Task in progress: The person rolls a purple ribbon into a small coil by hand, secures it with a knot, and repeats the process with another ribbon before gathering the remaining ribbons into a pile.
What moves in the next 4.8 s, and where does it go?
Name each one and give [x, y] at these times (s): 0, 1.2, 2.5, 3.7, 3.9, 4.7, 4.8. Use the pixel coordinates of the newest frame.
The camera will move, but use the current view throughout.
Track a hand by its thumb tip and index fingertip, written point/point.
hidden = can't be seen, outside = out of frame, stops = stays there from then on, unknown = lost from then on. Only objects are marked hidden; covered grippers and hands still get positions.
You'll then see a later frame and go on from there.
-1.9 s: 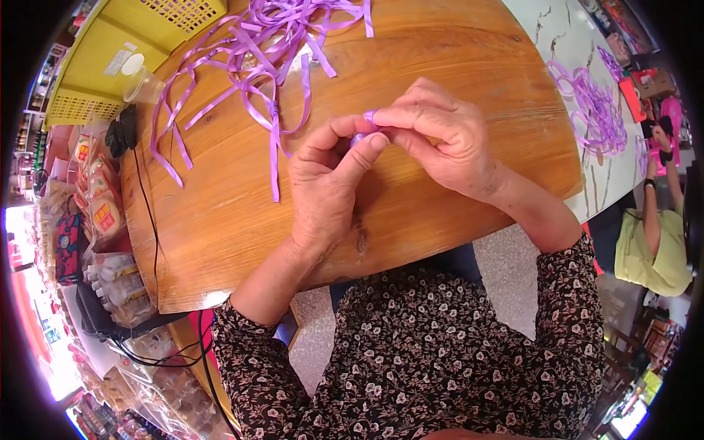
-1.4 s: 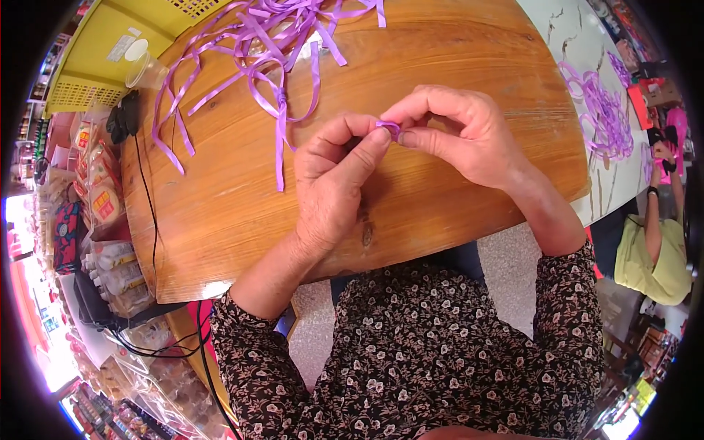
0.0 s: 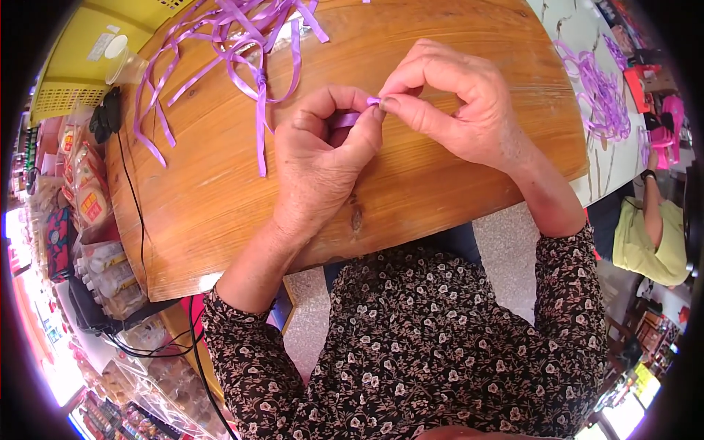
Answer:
purple satin ribbon: [262, 81] [279, 86] stops
left hand: [380, 110]/[374, 104] [357, 104]/[371, 99] [369, 120]/[366, 104] [381, 125]/[379, 111] [381, 125]/[377, 109] [381, 122]/[380, 110] [387, 122]/[386, 113]
right hand: [394, 106]/[392, 96] [395, 102]/[387, 80] [414, 97]/[410, 86] [410, 111]/[411, 102] [413, 107]/[418, 101] [409, 130]/[395, 76] [411, 140]/[394, 95]

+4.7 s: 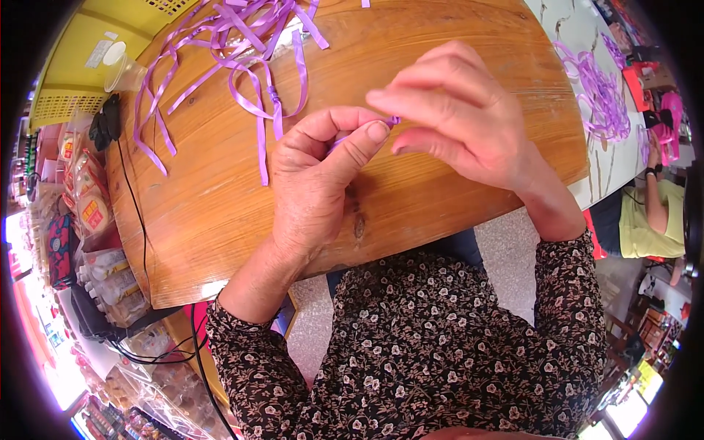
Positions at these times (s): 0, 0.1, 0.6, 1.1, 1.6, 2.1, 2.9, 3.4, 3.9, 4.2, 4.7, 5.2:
purple satin ribbon: [275, 97] [273, 95] [266, 98] [412, 121] [357, 113] [401, 80] [310, 110] [313, 95] [289, 98] [292, 98] [279, 100] [273, 99]
left hand: [377, 131]/[376, 119] [382, 132]/[382, 122] [379, 131]/[375, 126] [308, 172]/[344, 132] [120, 139]/[123, 119] [385, 98]/[389, 85] [417, 73]/[422, 71] [417, 63]/[417, 50] [400, 71]/[401, 69] [406, 77]/[406, 70] [392, 67]/[391, 64] [388, 64]/[386, 63]
right hand: [404, 139]/[390, 86] [407, 148]/[390, 105] [420, 123]/[412, 95] [366, 195]/[349, 177] [433, 94]/[415, 89] [430, 62]/[416, 58] [444, 68]/[445, 56] [447, 70]/[442, 56] [462, 54]/[461, 36] [459, 61]/[450, 32] [448, 75]/[440, 53] [441, 88]/[435, 71]

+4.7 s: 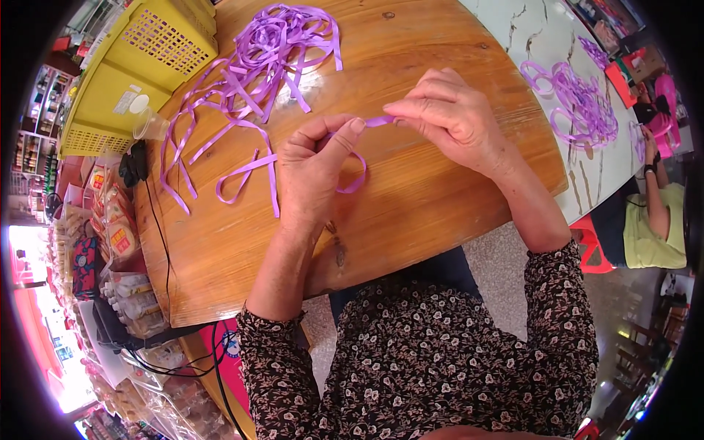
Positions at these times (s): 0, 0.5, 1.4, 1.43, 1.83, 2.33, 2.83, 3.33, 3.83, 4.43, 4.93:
purple satin ribbon: [274, 158] [270, 158] [298, 153] [298, 153] [294, 153] stops
left hand: [357, 124]/[358, 121] [354, 122]/[353, 121] [370, 129]/[371, 121] [371, 130]/[371, 122] [369, 131]/[369, 121] [369, 131]/[371, 130] [378, 137]/[375, 136] [387, 154]/[383, 154] [380, 140]/[374, 137] [373, 139]/[369, 134] [379, 146]/[376, 136]
right hand: [406, 123]/[393, 107] [402, 134]/[392, 122] [396, 123]/[379, 106] [397, 121]/[381, 103] [391, 133]/[371, 118] [386, 133]/[374, 114] [401, 141]/[381, 122] [407, 148]/[388, 126] [391, 140]/[392, 133] [392, 133]/[389, 135] [402, 128]/[391, 134]

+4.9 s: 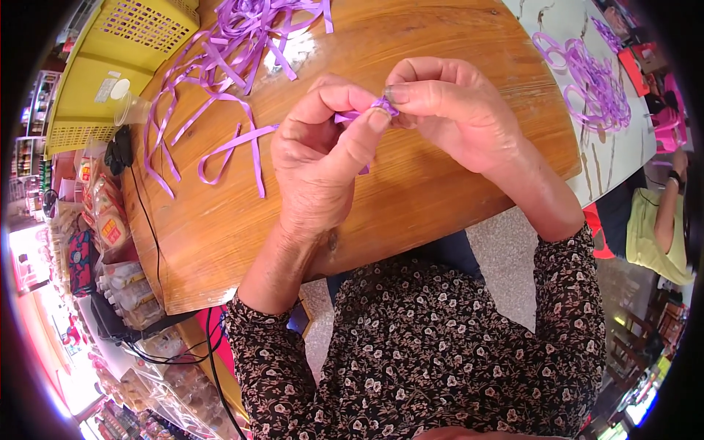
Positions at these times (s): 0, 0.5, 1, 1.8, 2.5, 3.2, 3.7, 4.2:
left hand: [377, 114]/[373, 103] [382, 118]/[379, 103] [363, 114]/[362, 100] [357, 109]/[360, 99] [367, 111]/[367, 102] [378, 113]/[379, 100] [372, 113]/[370, 107] [381, 103]/[381, 102]
right hand: [405, 93]/[392, 100] [407, 91]/[392, 95] [389, 96]/[381, 94] [394, 98]/[386, 91] [394, 108]/[387, 98] [408, 93]/[408, 87] [411, 82]/[404, 74] [405, 113]/[375, 86]

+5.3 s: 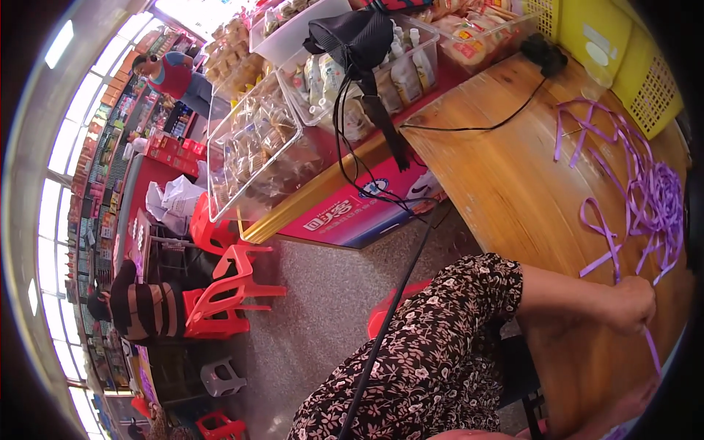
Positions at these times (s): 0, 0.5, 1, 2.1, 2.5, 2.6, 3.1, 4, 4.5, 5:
purple satin ribbon: [650, 343] [655, 327] [651, 311] [636, 297] [642, 289] [640, 288] [639, 275] [625, 317] [630, 321] [631, 322]
left hand: [636, 330]/[637, 326] [633, 305]/[636, 300] [633, 279]/[633, 272] [608, 249]/[612, 245] [567, 171]/[570, 167] [563, 169]/[565, 165] [533, 135]/[537, 131] [620, 284]/[631, 274] [621, 309]/[628, 309] [616, 328]/[620, 329]

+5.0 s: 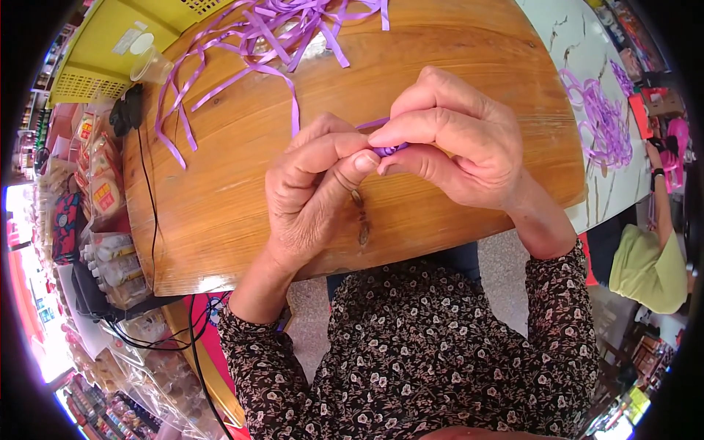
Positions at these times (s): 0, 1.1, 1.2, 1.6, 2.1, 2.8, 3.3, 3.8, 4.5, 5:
purple satin ribbon: [376, 124] [374, 119] [379, 117] [371, 117] [365, 121] [371, 124] [372, 130] [372, 134] [374, 143] [381, 154]
left hand: [374, 158]/[383, 147] [352, 142]/[353, 130] [357, 143]/[358, 132] [361, 147]/[359, 132] unknown
right hand: [386, 168]/[382, 134] [396, 136]/[390, 101] [398, 141]/[395, 111] [394, 135]/[383, 103] [394, 131]/[381, 110] [397, 138]/[388, 114] [396, 138]/[387, 119] [392, 142]/[385, 121] [391, 149]/[390, 130] [394, 159]/[390, 142]

